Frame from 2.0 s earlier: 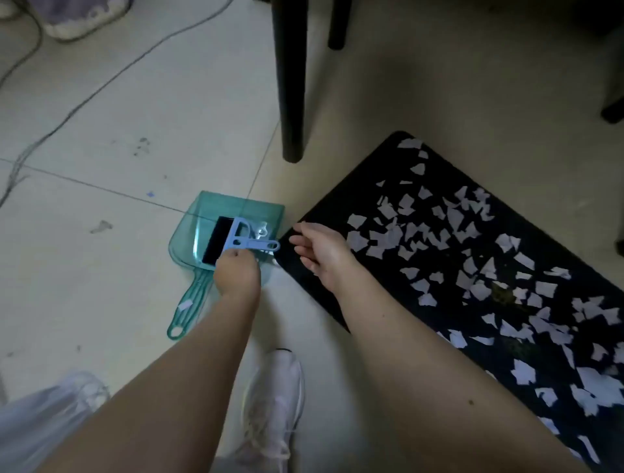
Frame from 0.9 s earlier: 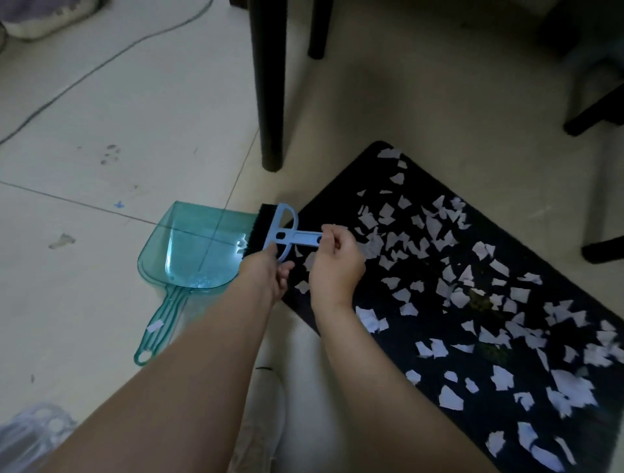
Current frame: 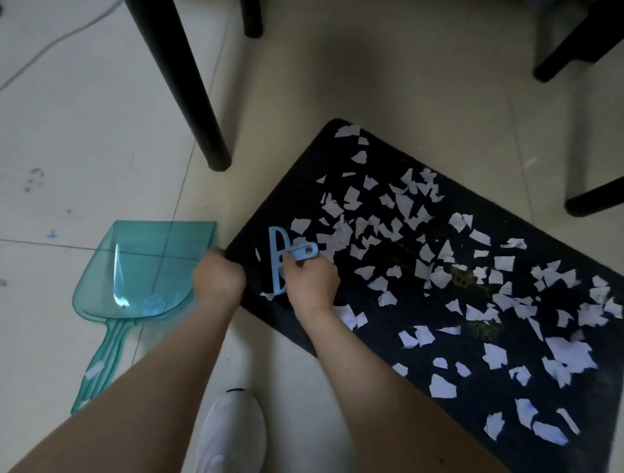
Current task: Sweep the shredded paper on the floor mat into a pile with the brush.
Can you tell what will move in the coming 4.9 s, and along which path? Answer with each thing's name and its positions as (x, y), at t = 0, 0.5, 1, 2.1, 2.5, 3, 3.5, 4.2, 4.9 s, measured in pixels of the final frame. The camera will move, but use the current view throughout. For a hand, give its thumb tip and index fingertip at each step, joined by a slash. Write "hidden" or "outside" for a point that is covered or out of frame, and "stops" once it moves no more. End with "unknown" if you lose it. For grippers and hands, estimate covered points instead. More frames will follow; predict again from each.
small blue hand brush: (283, 257) (312, 246) (312, 258) (329, 267) (276, 263) (341, 279) (324, 308) (277, 268) (294, 259)
white shredded paper scraps: (439, 263) (439, 263) (444, 258) (438, 276) (434, 274) (436, 277) (428, 286) (428, 291) (428, 294)
left hand: (223, 271)/(221, 259) (244, 295)/(248, 284) (264, 289)/(272, 273) (269, 325)/(258, 280) (257, 304)/(249, 295) (246, 314)/(254, 286) (231, 324)/(240, 310) (280, 338)/(265, 286) (262, 328)/(260, 284)
right hand: (289, 249)/(290, 268) (317, 244)/(314, 261) (323, 252)/(320, 272) (340, 261)/(336, 278) (282, 256)/(283, 271) (353, 277)/(347, 282) (331, 306)/(324, 322) (282, 265)/(282, 265) (301, 259)/(304, 272)

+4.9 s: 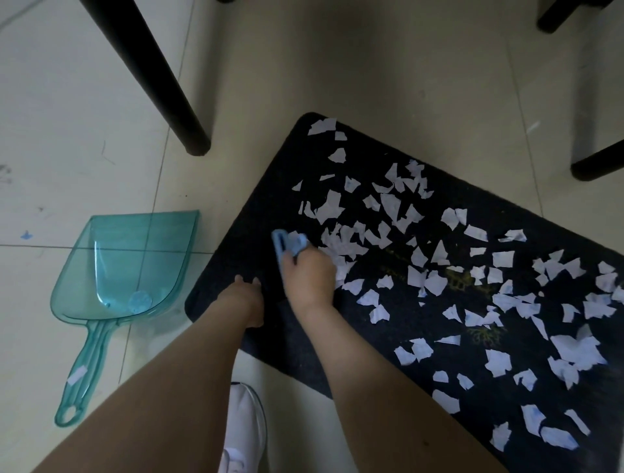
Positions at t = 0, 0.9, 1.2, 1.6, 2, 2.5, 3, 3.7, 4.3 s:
small blue hand brush: (284, 246) (280, 274) (326, 263) (295, 247) (281, 266) (294, 282) (309, 302) (334, 334) (338, 334)
white shredded paper scraps: (429, 273) (431, 278) (434, 280) (430, 278) (430, 279) (433, 280) (435, 282) (438, 290) (441, 293)
left hand: (256, 318)/(252, 273) (245, 312)/(253, 274) (246, 306)/(252, 273) (238, 298)/(241, 272) (238, 296)/(237, 272) (240, 301)/(237, 274) (282, 325)/(272, 278) (288, 339)/(296, 294) (290, 350)/(303, 313)
right hand: (290, 246)/(295, 259) (291, 258)/(293, 279) (341, 256)/(333, 264) (302, 248)/(302, 258) (289, 259)/(288, 273) (304, 274)/(301, 295) (318, 298)/(314, 303) (346, 331)/(340, 335) (352, 336)/(348, 330)

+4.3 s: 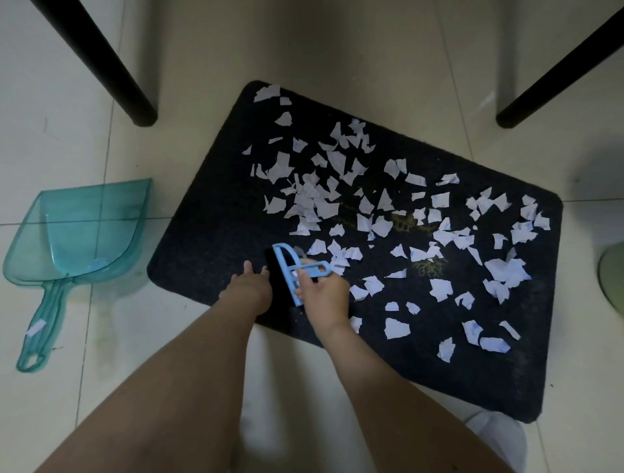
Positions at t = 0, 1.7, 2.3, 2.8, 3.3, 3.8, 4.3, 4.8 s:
small blue hand brush: (290, 272) (356, 298) (359, 286) (272, 194) (338, 210) (315, 208) (281, 183) (264, 151)
white shredded paper scraps: (376, 224) (389, 226) (389, 225) (382, 218) (381, 213) (376, 217) (371, 215) (365, 208)
left hand: (251, 298)/(263, 267) (291, 292)/(289, 271) (285, 294)/(278, 282) (244, 237)/(236, 205) (250, 238)/(238, 213) (245, 235)/(238, 214) (246, 232)/(238, 214) (243, 200)/(232, 191)
right hand: (301, 272)/(299, 268) (365, 295)/(366, 302) (371, 278)/(370, 288) (276, 188)/(277, 203) (347, 203)/(346, 209) (320, 204)/(317, 215) (283, 179)/(285, 178) (271, 145)/(270, 146)

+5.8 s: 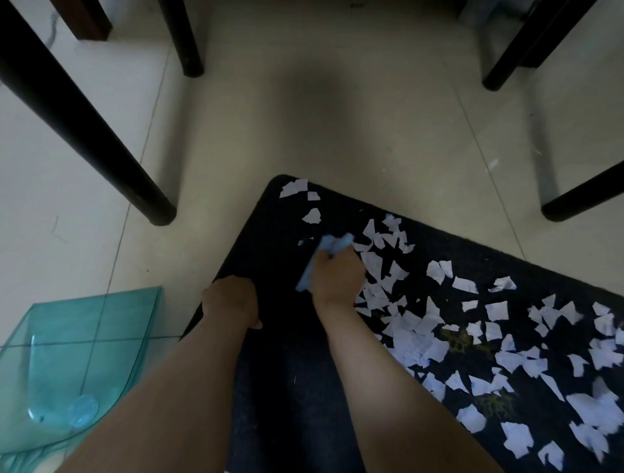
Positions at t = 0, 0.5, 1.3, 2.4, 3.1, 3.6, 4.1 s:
small blue hand brush: (319, 256) (298, 242) (367, 267) (352, 243) (280, 183) (329, 200) (300, 162)
white shredded paper scraps: (424, 339) (423, 339) (431, 339) (428, 329) (418, 298) (417, 306) (386, 328)
left hand: (261, 327)/(241, 304) (264, 320)/(242, 300) (263, 315)/(246, 301) (256, 296)/(250, 295) (279, 293)/(267, 235) stops
right hand: (329, 249)/(329, 256) (303, 234)/(305, 238) (373, 260)/(376, 261) (346, 247)/(351, 245) (285, 179)/(293, 178) (347, 190)/(344, 195) (313, 166)/(302, 157)

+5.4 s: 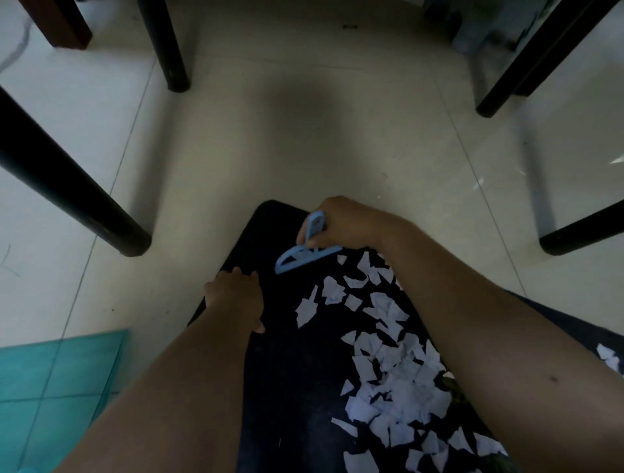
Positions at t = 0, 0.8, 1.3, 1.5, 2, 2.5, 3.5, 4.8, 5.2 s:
small blue hand brush: (306, 253) (310, 217) (301, 233) (335, 264) (335, 285) (329, 289) (404, 226) (364, 285) (371, 258)
white shredded paper scraps: (400, 380) (395, 385) (395, 385) (402, 383) (407, 387) (407, 393) (417, 385) stops
left hand: (263, 334)/(252, 267) (263, 336)/(252, 270) (264, 334)/(253, 267) (266, 333)/(252, 266) (266, 329)/(247, 270) (284, 351)/(257, 291) (313, 343)/(283, 278) (312, 347)/(288, 278) (311, 348)/(289, 278)
right hand: (306, 244)/(298, 243) (318, 206)/(317, 219) (310, 219)/(313, 239) (334, 245)/(344, 257) (334, 265)/(348, 279) (340, 283)/(331, 282) (420, 225)/(411, 220) (377, 285)/(369, 279) (386, 264)/(377, 253)

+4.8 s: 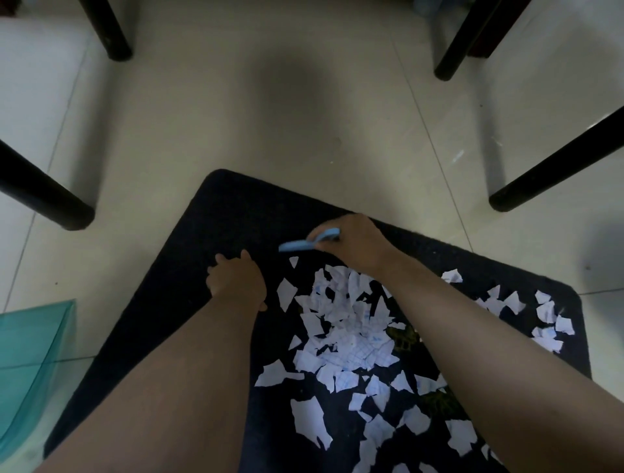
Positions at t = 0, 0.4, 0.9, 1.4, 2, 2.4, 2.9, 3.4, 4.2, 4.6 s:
small blue hand brush: (305, 244) (308, 215) (327, 231) (333, 217) (344, 190) (335, 206) (324, 242) (318, 269) (319, 271) (327, 297)
white shredded paper scraps: (353, 334) (353, 336) (353, 337) (354, 338) (352, 339) (350, 335) (347, 336) (353, 341) (358, 363) (350, 369)
left hand: (264, 309)/(239, 246) (262, 310)/(240, 245) (262, 311)/(240, 245) (261, 310)/(240, 246) (263, 310)/(240, 245) (263, 308)/(240, 245) (262, 307)/(241, 244) (258, 315)/(236, 266) (252, 347)/(250, 303) (243, 340)/(250, 302)
right hand: (317, 243)/(310, 238) (322, 220)/(314, 211) (342, 230)/(332, 225) (349, 210)/(344, 207) (364, 183)/(360, 181) (358, 191)/(351, 196) (331, 217)/(331, 223) (324, 251)/(329, 260) (337, 257)/(330, 262) (341, 286)/(334, 291)

